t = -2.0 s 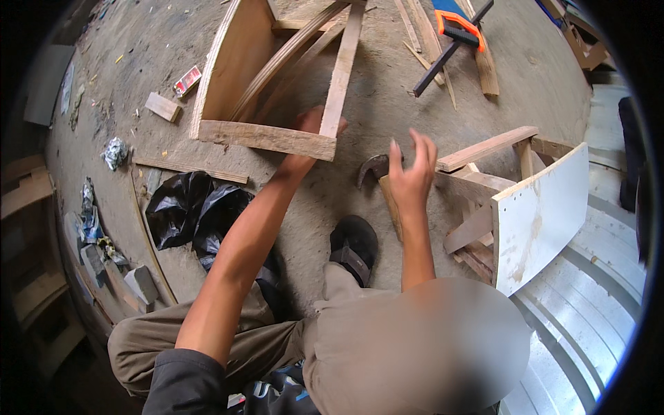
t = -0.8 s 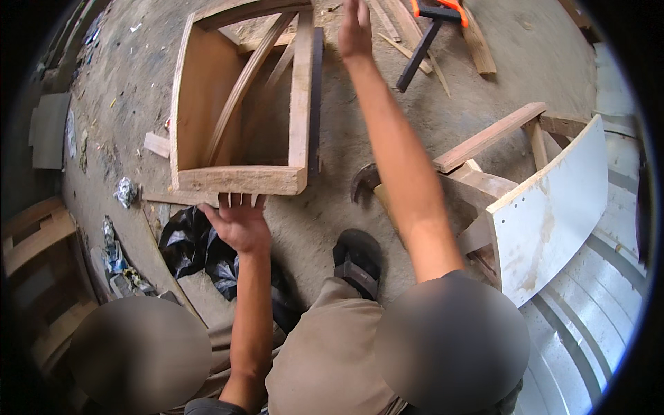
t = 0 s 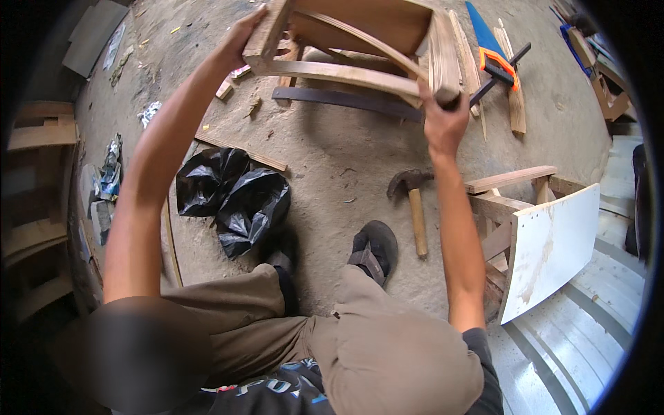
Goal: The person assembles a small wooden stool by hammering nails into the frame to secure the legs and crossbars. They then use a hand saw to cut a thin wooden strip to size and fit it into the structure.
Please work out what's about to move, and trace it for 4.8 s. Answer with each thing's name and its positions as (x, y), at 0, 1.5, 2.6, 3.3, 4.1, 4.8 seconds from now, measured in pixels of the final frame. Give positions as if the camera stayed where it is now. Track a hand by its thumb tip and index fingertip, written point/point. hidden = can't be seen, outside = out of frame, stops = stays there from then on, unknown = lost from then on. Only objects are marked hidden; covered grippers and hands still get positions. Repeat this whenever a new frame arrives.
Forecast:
wooden stool frame with dark crossbar: (353, 50) (361, 72) stops
small metal nail: hidden hidden hidden (272, 137) (407, 132) hidden
left hand: (261, 8)/(287, 23) (224, 178)/(222, 173) (230, 176)/(226, 168) (260, 151)/(257, 144) (381, 136)/(384, 129) (410, 128)/(410, 118)
right hand: (421, 83)/(439, 89) (245, 172)/(241, 164) (239, 157)/(241, 152) (276, 128)/(275, 134) (408, 131)/(417, 120) (422, 202)/(431, 196)

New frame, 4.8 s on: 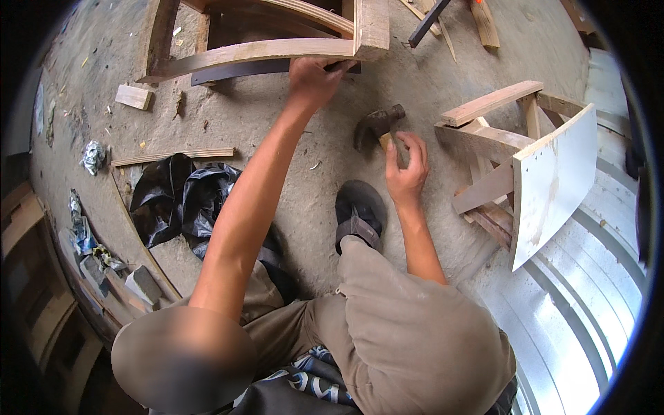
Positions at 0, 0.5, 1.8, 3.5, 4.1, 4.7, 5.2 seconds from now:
claw hammer with wooden handle: (387, 145) (388, 143) (396, 111) (394, 108) (391, 106) (387, 105) (403, 115)
right hand: (390, 145)/(400, 136) (384, 153)/(397, 145) (381, 117)/(379, 121) (381, 116)/(383, 116) (377, 117)/(379, 114) (379, 115)/(384, 115) (380, 116)/(386, 110)

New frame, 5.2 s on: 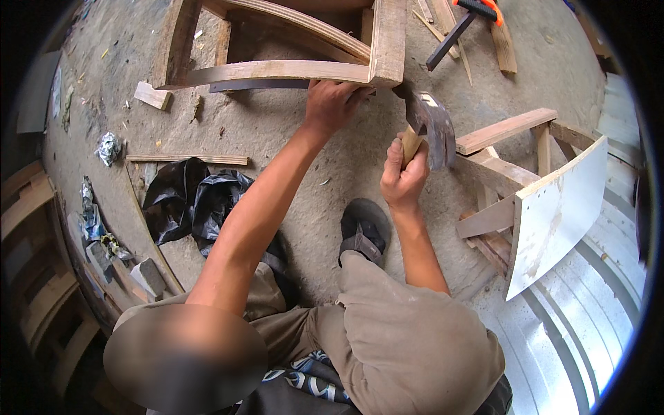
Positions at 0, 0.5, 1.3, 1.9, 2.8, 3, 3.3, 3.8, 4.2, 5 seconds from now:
claw hammer with wooden handle: (413, 141) (397, 132) (404, 140) (403, 136) (407, 124) (401, 123) (404, 120) (411, 123) (406, 117) (398, 119)
left hand: (369, 93)/(367, 82) (368, 92)/(365, 83) (369, 91)/(360, 77) (364, 95)/(359, 74) (368, 99)/(366, 79) (368, 98)/(366, 80) (368, 98)/(367, 81) (367, 95)/(368, 81) (369, 93)/(358, 70) (370, 95)/(354, 71)
right hand: (391, 139)/(397, 133) (382, 137)/(390, 134) (384, 138)/(390, 139) (385, 138)/(392, 137) (395, 130)/(389, 136) (394, 128)/(394, 133) (396, 125)/(396, 132) (399, 125)/(397, 132) (395, 124)/(395, 131) (386, 125)/(390, 128)

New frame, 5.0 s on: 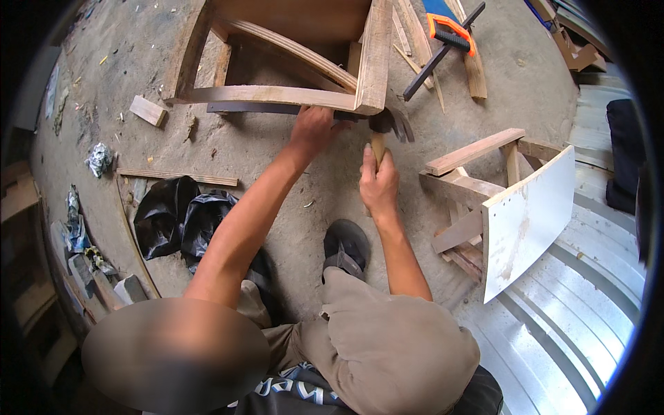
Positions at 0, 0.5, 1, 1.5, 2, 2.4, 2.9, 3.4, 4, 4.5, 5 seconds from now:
claw hammer with wooden handle: (378, 145) (374, 148) (393, 149) (375, 143) (379, 148) (370, 146) (373, 149) (373, 144) (380, 148) (381, 158) (372, 162)
left hand: (352, 124)/(339, 100) (347, 125)/(338, 99) (349, 125)/(339, 101) (348, 123)/(338, 97) (349, 122)/(340, 95) (348, 121)/(339, 96) (347, 122)/(337, 96) (348, 122)/(339, 95) (347, 121)/(338, 94) (338, 119)/(339, 92) (331, 114)/(338, 94)
right hand: (367, 151)/(370, 154) (365, 150)/(367, 153) (371, 148)/(368, 155) (366, 145)/(364, 156) (365, 143)/(362, 161) (366, 140)/(358, 157) (364, 144)/(360, 166) (373, 140)/(360, 157) (374, 146)/(366, 157) (366, 171)/(373, 167) (370, 177)/(370, 164)

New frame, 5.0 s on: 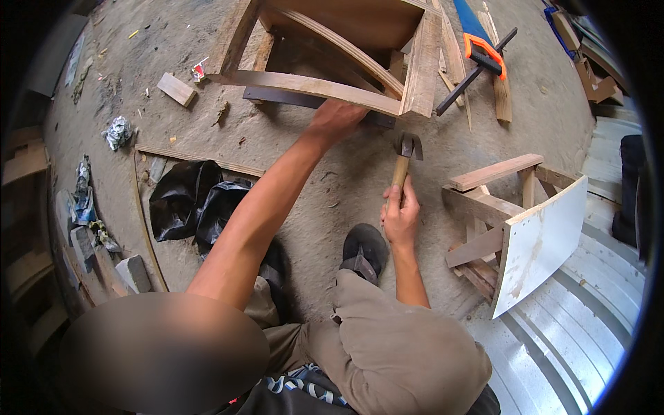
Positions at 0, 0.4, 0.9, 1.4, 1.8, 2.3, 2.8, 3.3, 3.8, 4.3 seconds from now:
claw hammer with wooden handle: (400, 170) (405, 155) (400, 156) (412, 157) (413, 158) (417, 154) (409, 155) (404, 156) (405, 150) (399, 151)
left hand: (363, 119)/(372, 101) (359, 111)/(371, 101) (359, 109)/(369, 101) (357, 108)/(371, 99) (355, 108)/(370, 99) (354, 107)/(370, 99) (354, 107)/(369, 99) (355, 109)/(370, 100) (354, 112)/(364, 100) (350, 108)/(352, 100)
right hand: (397, 185)/(397, 173) (399, 167)/(393, 156) (401, 164)/(390, 157) (413, 169)/(400, 150) (412, 167)/(397, 150) (422, 167)/(405, 150) (415, 166)/(394, 154) (397, 164)/(391, 177) (397, 160)/(394, 169) (388, 157)/(389, 163)

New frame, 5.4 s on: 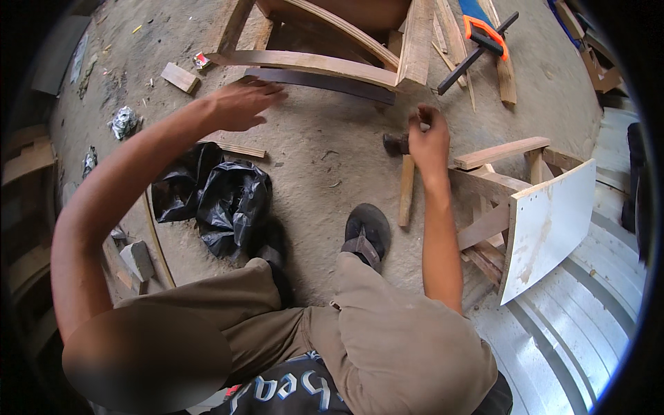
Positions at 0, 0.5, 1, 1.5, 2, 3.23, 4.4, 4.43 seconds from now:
wooden stool frame with dark crossbar: (327, 44) (333, 44) (336, 38) (335, 31) outside outside (331, 12) (332, 14)
left hand: (257, 119)/(278, 92) (246, 93)/(232, 71) (267, 87)/(255, 68) (271, 89)/(257, 73) (264, 43)/(246, 43) (261, 36)/(250, 20) (267, 79)/(247, 47) (267, 82)/(247, 49)
right hand: (406, 113)/(416, 107) (371, 105)/(390, 85) (379, 107)/(400, 92) (391, 100)/(407, 90) (407, 57)/(418, 55) (403, 40)/(417, 38) (389, 79)/(420, 57) (388, 82)/(420, 60)

